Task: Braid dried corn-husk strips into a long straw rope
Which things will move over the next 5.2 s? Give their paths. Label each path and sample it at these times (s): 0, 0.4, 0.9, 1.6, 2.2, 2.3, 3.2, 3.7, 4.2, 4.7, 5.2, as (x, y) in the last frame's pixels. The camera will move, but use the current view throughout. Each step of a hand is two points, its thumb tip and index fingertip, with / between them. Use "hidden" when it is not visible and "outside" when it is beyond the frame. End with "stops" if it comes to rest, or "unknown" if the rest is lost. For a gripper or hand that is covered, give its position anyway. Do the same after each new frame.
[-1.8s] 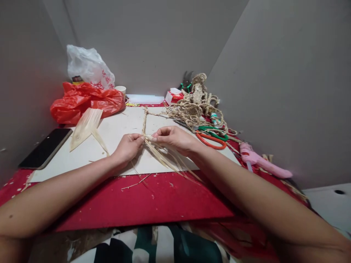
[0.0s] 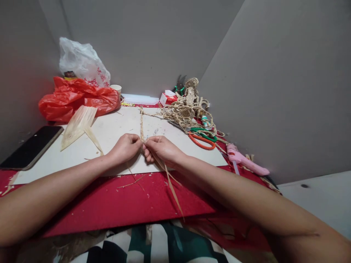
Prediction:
right hand: (143, 143)/(144, 149) (145, 146)/(145, 155) (141, 150)/(143, 154) (140, 140)/(145, 151) (144, 141)/(147, 147) (144, 141)/(145, 147) (144, 144)/(148, 147) (145, 144)/(148, 148) (143, 147)/(146, 154) (146, 147)/(148, 154) (148, 147)/(146, 156)

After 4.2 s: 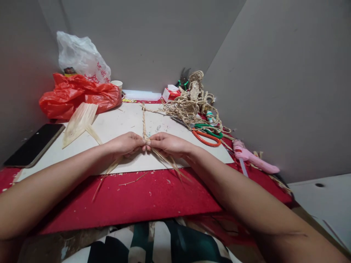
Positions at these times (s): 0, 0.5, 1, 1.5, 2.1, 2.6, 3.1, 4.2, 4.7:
braided corn-husk rope: (144, 130) (145, 131) (145, 132) (143, 134) (141, 135) (138, 139) (144, 137) (147, 133) (145, 131)
right hand: (145, 144)/(148, 151) (148, 144)/(150, 151) (150, 145)/(148, 153) (151, 139)/(158, 150) (142, 145)/(156, 151) (142, 147)/(156, 153) (145, 146)/(149, 150) (153, 144)/(155, 152) (148, 156)/(149, 165)

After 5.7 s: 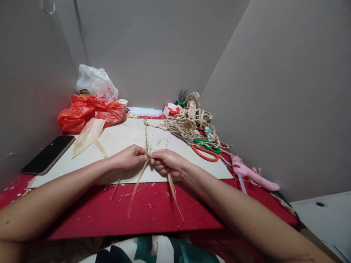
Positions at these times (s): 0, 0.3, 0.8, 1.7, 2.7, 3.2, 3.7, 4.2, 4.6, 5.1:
dried corn-husk strip: (101, 149) (101, 149) (101, 149) (116, 165) (137, 193) (147, 186) (144, 187) (143, 188) (142, 187) (114, 195)
left hand: (149, 158)/(148, 164) (148, 161)/(145, 165) (168, 217)/(157, 225) (131, 143)/(134, 137) (150, 158)/(145, 161) (156, 150)/(151, 152) unknown

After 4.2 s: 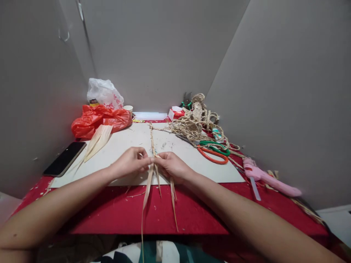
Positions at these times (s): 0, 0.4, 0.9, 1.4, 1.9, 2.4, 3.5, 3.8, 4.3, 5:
dried corn-husk strip: (148, 190) (148, 189) (121, 195) (124, 190) hidden hidden hidden hidden hidden hidden
left hand: (152, 157)/(145, 161) (156, 166)/(151, 161) (152, 159)/(148, 159) (152, 156)/(152, 158) (149, 159)/(149, 161) (153, 157)/(150, 159) (146, 162)/(147, 165) (145, 163)/(146, 165) (150, 161)/(148, 162) (154, 157)/(150, 161)

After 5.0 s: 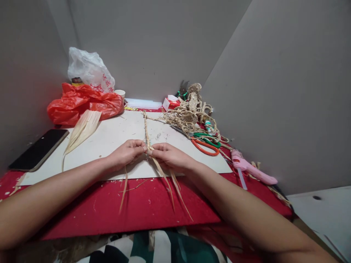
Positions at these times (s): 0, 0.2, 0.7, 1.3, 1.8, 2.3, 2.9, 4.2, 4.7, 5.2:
left hand: (149, 149)/(144, 153) (150, 149)/(143, 154) (148, 154)/(145, 158) (150, 151)/(147, 156) (150, 152)/(147, 157) (148, 156)/(148, 158) (145, 162)/(150, 162) (152, 154)/(150, 161) (150, 156)/(149, 163) (152, 157)/(149, 161)
right hand: (145, 153)/(154, 156) (149, 152)/(148, 158) (153, 157)/(159, 164) (143, 164)/(145, 171) (155, 143)/(155, 151) (147, 152)/(153, 159) (144, 157)/(152, 159) (149, 158)/(151, 165) (153, 159)/(154, 168) (148, 190)/(156, 199)

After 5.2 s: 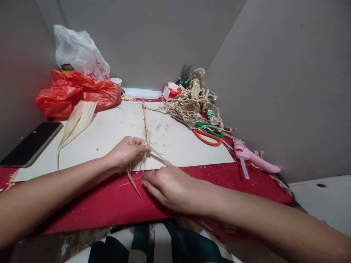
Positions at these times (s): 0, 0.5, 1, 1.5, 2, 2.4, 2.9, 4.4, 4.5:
left hand: (151, 149)/(148, 153) (152, 147)/(149, 154) (145, 149)/(141, 158) (153, 167)/(149, 170) (150, 149)/(150, 156) (151, 149)/(150, 156) (152, 147)/(150, 156) (131, 260)/(147, 242) outside
right hand: (147, 183)/(156, 192) (146, 145)/(152, 156) (147, 147)/(151, 153) (149, 151)/(154, 154) (150, 150)/(151, 155) (150, 151)/(154, 159) (149, 157)/(152, 168) (146, 144)/(159, 152) (146, 144)/(159, 152)

